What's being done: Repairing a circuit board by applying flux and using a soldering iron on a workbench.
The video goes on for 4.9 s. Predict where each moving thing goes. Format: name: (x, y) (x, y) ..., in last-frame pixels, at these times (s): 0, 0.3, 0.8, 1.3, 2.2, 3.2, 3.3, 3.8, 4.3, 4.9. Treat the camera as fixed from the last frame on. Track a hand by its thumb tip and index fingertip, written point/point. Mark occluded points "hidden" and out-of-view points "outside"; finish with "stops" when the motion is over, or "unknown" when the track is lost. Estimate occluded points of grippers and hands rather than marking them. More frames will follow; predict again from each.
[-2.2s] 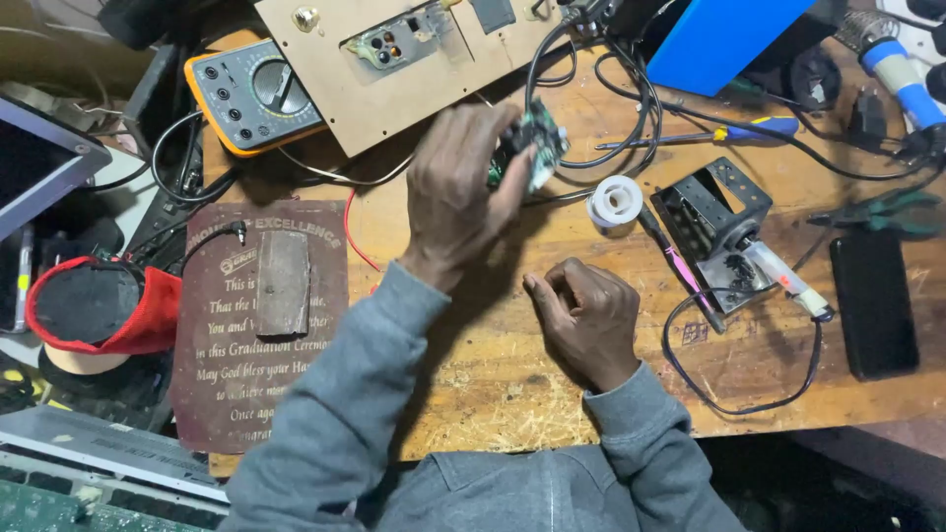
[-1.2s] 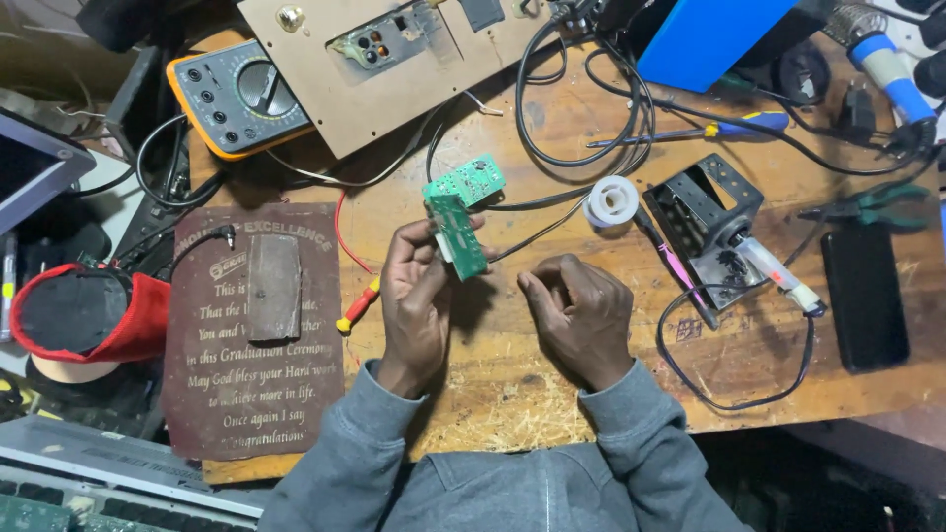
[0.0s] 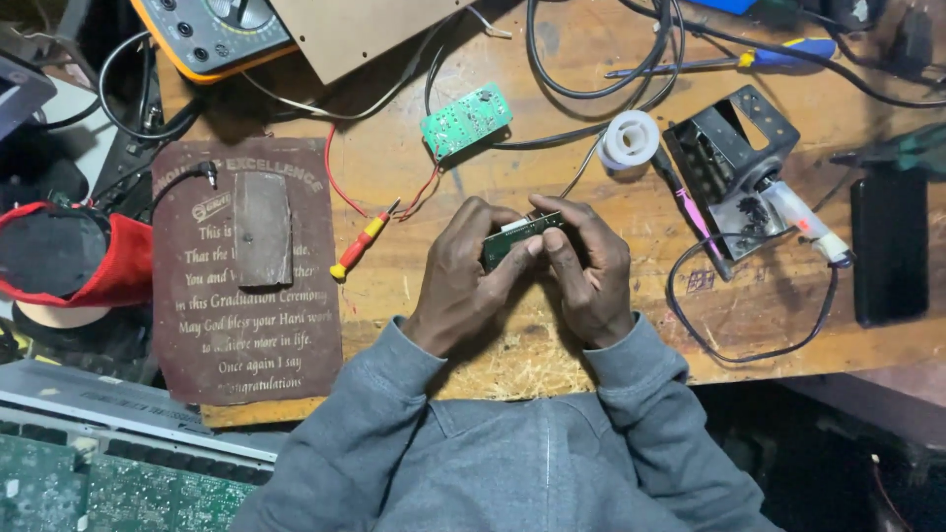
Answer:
dark green circuit board: (522, 239) (525, 221) (531, 207) (518, 206) (514, 191) (491, 182) (490, 182) (478, 181) (501, 213) (506, 218)
soldering iron with clear handle: (792, 210) (792, 210) (792, 210) (792, 210) (792, 210) (814, 209) (817, 210) (887, 246) (831, 207) (599, 195)
left hand: (537, 242)/(522, 218) (532, 235)/(507, 190) (519, 252)/(513, 165) (516, 238)/(492, 157) (502, 230)/(478, 168) (489, 221)/(451, 172) (484, 222)/(449, 173) (462, 211)/(447, 174) (459, 217)/(468, 233) (474, 219)/(484, 238)
right hand: (554, 230)/(537, 196) (565, 212)/(558, 173) (530, 241)/(567, 157) (529, 235)/(559, 157) (536, 226)/(573, 152) (821, 220)/(851, 196) (822, 219)/(853, 194) outside/(931, 259) (813, 262)/(857, 215) (539, 224)/(555, 211)

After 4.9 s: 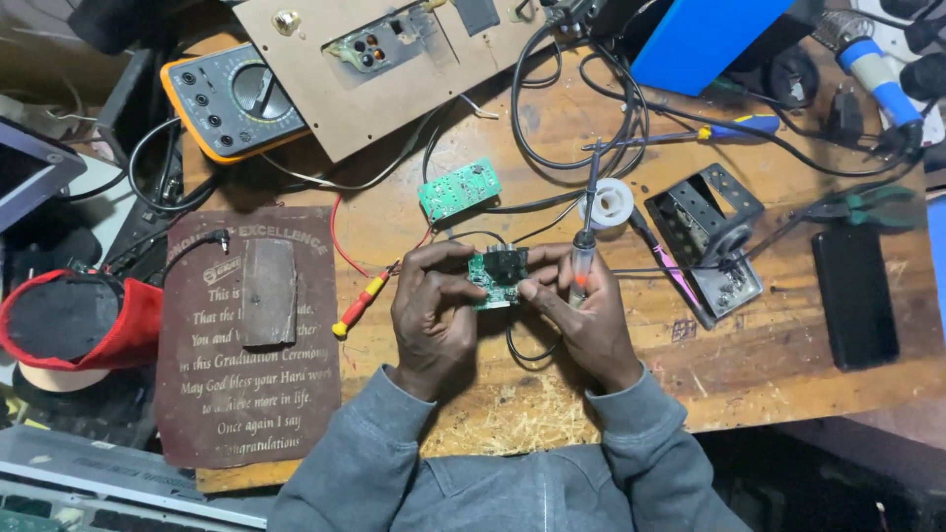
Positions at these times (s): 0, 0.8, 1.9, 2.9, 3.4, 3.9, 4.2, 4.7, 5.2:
dark green circuit board: (498, 276) (514, 281) (539, 247) (521, 243) stops
soldering iron with clear handle: (582, 254) (588, 253) (600, 259) (603, 257) (582, 323) (591, 319) (590, 328) (578, 329) (574, 327)
left hand: (469, 278)/(478, 296) (492, 294)/(487, 254) (519, 279)/(504, 276) (491, 264)/(487, 262) (488, 263)/(486, 257) (481, 260)/(483, 254) stops
right hand: (529, 281)/(543, 268) (569, 265)/(538, 257) (540, 270)/(561, 288) (571, 269)/(572, 265) (603, 330)/(576, 312) (566, 366)/(584, 312) (591, 332)/(597, 311) (565, 328)/(571, 312) (568, 333)/(575, 314)

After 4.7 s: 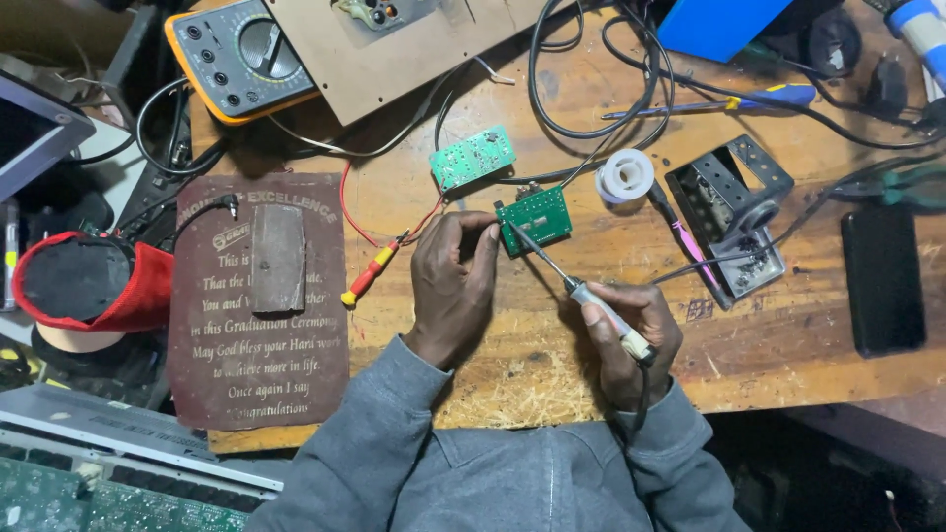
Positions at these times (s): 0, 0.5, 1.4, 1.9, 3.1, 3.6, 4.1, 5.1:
dark green circuit board: (534, 220) (534, 221) (533, 216) (529, 224) (540, 232) (543, 233) (543, 237) (540, 244)
left hand: (488, 230)/(493, 224) (489, 228)/(494, 219) (484, 228)/(494, 222) (476, 225)/(489, 217) (500, 246)/(497, 211) (504, 245)/(501, 215) (502, 244)/(501, 218) (497, 235)/(503, 221)
right hand: (576, 302)/(583, 286) (579, 308)/(586, 289) (577, 310)/(583, 291) (565, 315)/(572, 296) (591, 311)/(596, 293) (582, 321)/(590, 304) (586, 323)/(587, 306) (585, 320)/(594, 302)

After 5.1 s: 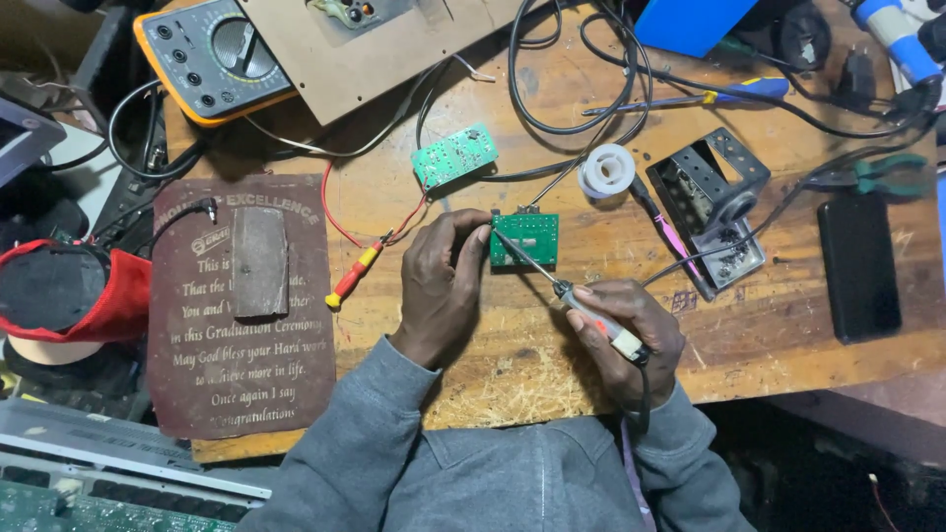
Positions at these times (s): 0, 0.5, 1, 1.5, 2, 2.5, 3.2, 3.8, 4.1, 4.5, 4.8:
soldering iron with clear handle: (581, 306) (580, 308) (582, 309) (582, 307) (577, 309) (568, 320) (571, 323) (573, 318) (588, 312) (587, 274) (601, 254)
left hand: (481, 231)/(488, 217) (478, 229)/(494, 207) (477, 227)/(492, 210) (477, 227)/(492, 212) (476, 226)/(491, 213) (473, 229)/(489, 218) (478, 231)/(493, 220) (480, 230)/(493, 219) (472, 231)/(490, 209) (480, 249)/(501, 219) (492, 250)/(504, 229)
right hand: (572, 314)/(580, 295) (568, 314)/(577, 297) (573, 312)/(580, 295) (574, 315)/(582, 295) (566, 315)/(576, 298) (558, 327)/(558, 310) (562, 333)/(558, 316) (563, 325)/(562, 309) (577, 311)/(590, 292) (575, 266)/(581, 256) (580, 253)/(598, 244)

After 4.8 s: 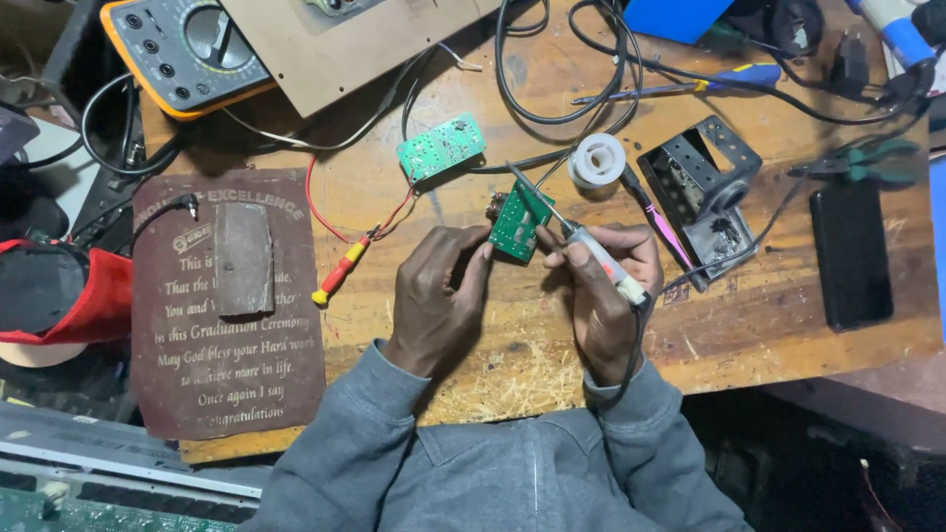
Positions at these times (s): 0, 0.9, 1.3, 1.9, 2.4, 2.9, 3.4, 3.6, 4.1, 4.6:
dark green circuit board: (519, 222) (520, 210) (515, 207) (516, 208) (517, 208) (517, 212) (518, 212) (517, 207) (498, 165) (498, 165)
soldering iron with clear handle: (591, 250) (573, 328) (569, 330) (569, 331) (566, 334) (564, 336) (565, 334) (567, 333) (564, 279) (674, 135)
left hand: (480, 247)/(492, 225) (493, 242)/(492, 230) (493, 241)/(490, 232) (493, 240)/(492, 233) (492, 243)/(493, 233) (490, 244)/(489, 233) (487, 242)/(490, 231) (486, 241)/(492, 230) (459, 233)/(471, 212) (418, 233)/(416, 205)
right hand: (570, 249)/(588, 239) (562, 325)/(578, 315) (559, 329)/(566, 321) (553, 323)/(568, 321) (549, 327)/(563, 329) (548, 329)/(564, 328) (546, 332)/(564, 330) (548, 327)/(565, 325) (548, 268)/(566, 264) (651, 113)/(651, 90)

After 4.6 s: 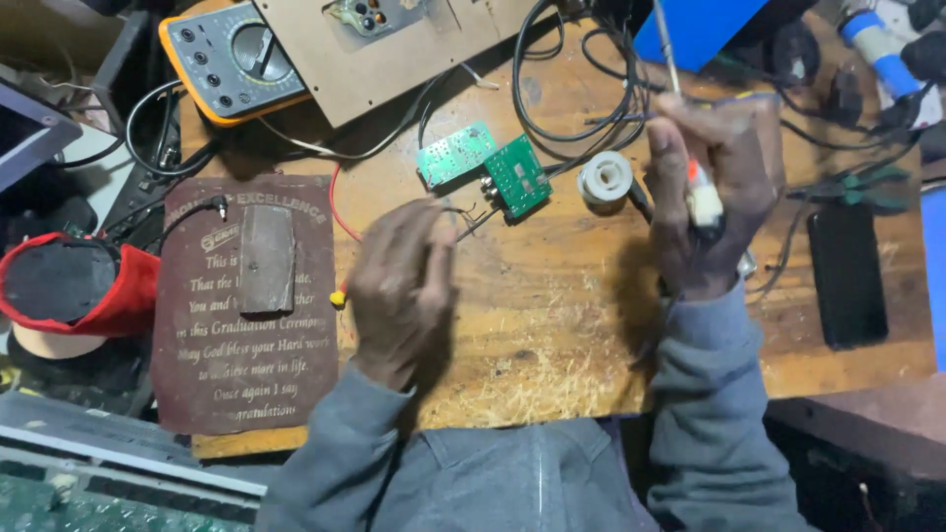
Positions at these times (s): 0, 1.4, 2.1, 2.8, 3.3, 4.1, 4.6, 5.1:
dark green circuit board: (516, 176) (516, 176) (516, 176) (515, 96) outside outside outside outside
soldering iron with clear handle: (687, 148) (617, 100) (629, 78) (656, 56) (644, 35) (652, 39) (642, 42) (638, 45)
gray-brown sanding block: (268, 259) (477, 75) (346, 35) (337, 55) stops
left hand: (443, 232)/(443, 206) (489, 91)/(488, 40) (397, 67)/outside (534, 146)/(506, 47) (516, 43)/outside (474, 32)/outside stops
right hand: (667, 127)/(667, 107) (607, 89)/(612, 77) (627, 65)/(625, 63) (684, 47)/(655, 30) (647, 9)/(638, 10) (652, 14)/(666, 44) (640, 15)/(654, 43) (638, 15)/(648, 43)

